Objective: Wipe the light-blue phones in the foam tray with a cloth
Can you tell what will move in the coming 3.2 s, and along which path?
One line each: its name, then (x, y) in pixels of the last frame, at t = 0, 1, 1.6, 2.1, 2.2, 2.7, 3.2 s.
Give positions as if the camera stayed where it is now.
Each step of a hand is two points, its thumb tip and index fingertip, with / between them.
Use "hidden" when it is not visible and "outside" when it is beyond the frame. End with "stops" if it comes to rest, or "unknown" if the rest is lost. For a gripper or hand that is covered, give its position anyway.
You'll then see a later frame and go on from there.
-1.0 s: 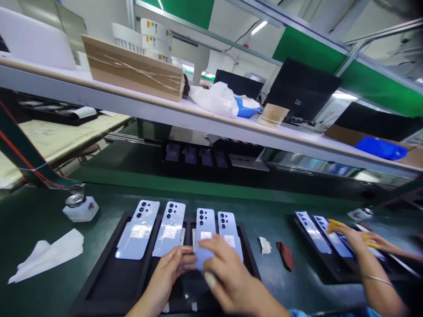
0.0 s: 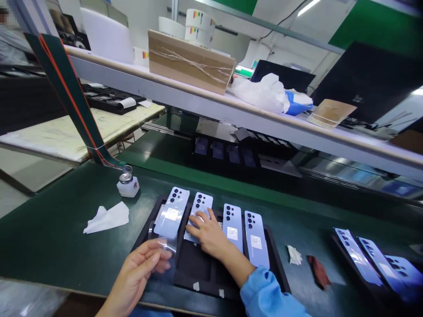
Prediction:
clear protective film: (166, 253) (163, 255) (166, 254) (197, 252) (198, 252) (186, 248) (161, 254)
clear protective film: (200, 216) (199, 218) (201, 219) (206, 216) (220, 213) (190, 239) (160, 254)
left hand: (160, 253)/(164, 245) (159, 247)/(163, 240) (160, 242)/(165, 244) (199, 249)/(200, 258) (199, 251)/(200, 260) (185, 236)/(193, 240) (160, 231)/(161, 237)
right hand: (196, 236)/(186, 229) (197, 240)/(192, 238) (204, 227)/(205, 229) (218, 213)/(219, 216) (233, 207)/(232, 208) (201, 267)/(200, 264) (195, 198)/(191, 192)

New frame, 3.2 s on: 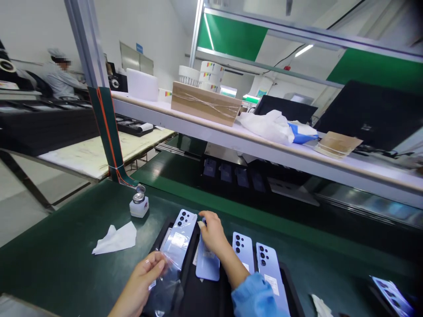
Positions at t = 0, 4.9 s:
white wiping cloth: (116, 239) (125, 236)
left hand: (168, 258)/(168, 265) (125, 235)/(131, 229)

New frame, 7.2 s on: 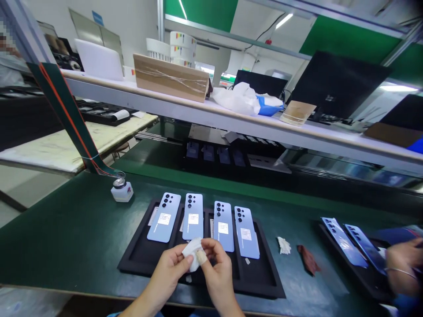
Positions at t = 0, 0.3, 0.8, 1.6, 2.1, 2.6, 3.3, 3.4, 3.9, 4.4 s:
white wiping cloth: (193, 254) (188, 256) (170, 247) (202, 234) (201, 236) (176, 221) (156, 214) (151, 203) (117, 178) (113, 181)
left hand: (196, 256)/(201, 247) (189, 255)/(193, 241) (171, 250)/(170, 230) (135, 188)/(112, 178) (126, 185)/(119, 180) (123, 184)/(119, 180) (123, 184)/(119, 179) (123, 185)/(119, 180) (121, 186)/(117, 181) (110, 193)/(95, 180)
right hand: (199, 252)/(201, 243) (192, 255)/(191, 244) (176, 255)/(169, 242) (205, 234)/(209, 225) (203, 237)/(209, 229) (175, 218)/(177, 210) (160, 211)/(161, 207) (154, 201)/(155, 195) (123, 178)/(114, 173) (121, 181)/(109, 177)

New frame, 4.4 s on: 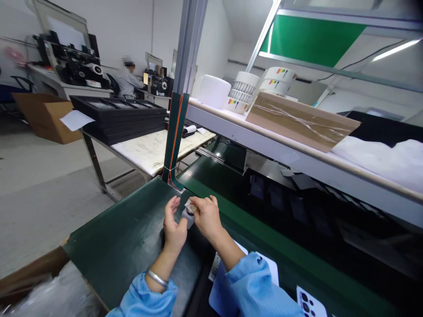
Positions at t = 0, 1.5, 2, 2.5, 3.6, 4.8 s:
white wiping cloth: (190, 206) (229, 266) (230, 259) (229, 234) (234, 235) (265, 269)
left hand: (183, 217)/(176, 198) (220, 277)/(222, 232) (218, 276)/(221, 230) (220, 275)/(222, 230) (219, 273)/(222, 231) outside
right hand: (196, 208)/(188, 200) (240, 273)/(229, 261) (238, 260)/(228, 248) (239, 251)/(230, 239) (239, 252)/(231, 244) (271, 281)/(262, 276)

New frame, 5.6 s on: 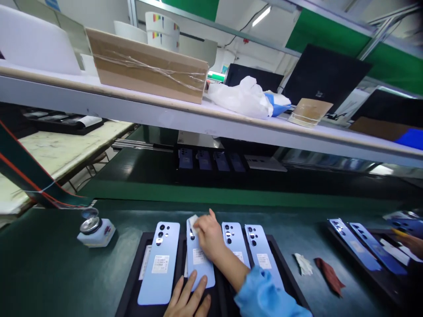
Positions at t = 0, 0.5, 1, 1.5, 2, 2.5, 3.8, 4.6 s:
white wiping cloth: (193, 223) (196, 235) (242, 227) (232, 254) (227, 249) (233, 241) (260, 257) (251, 225)
left hand: (196, 300)/(207, 295) outside/(208, 299) outside/(238, 292) (251, 316)/(252, 306) (251, 313)/(250, 306) (251, 308)/(251, 306) outside/(284, 307) (279, 315)/(284, 309)
right hand: (201, 232)/(193, 230) (203, 237)/(193, 236) (248, 226)/(243, 224) (236, 251)/(227, 248) (233, 250)/(222, 246) (241, 244)/(230, 237) (264, 257)/(253, 248) (258, 231)/(248, 224)

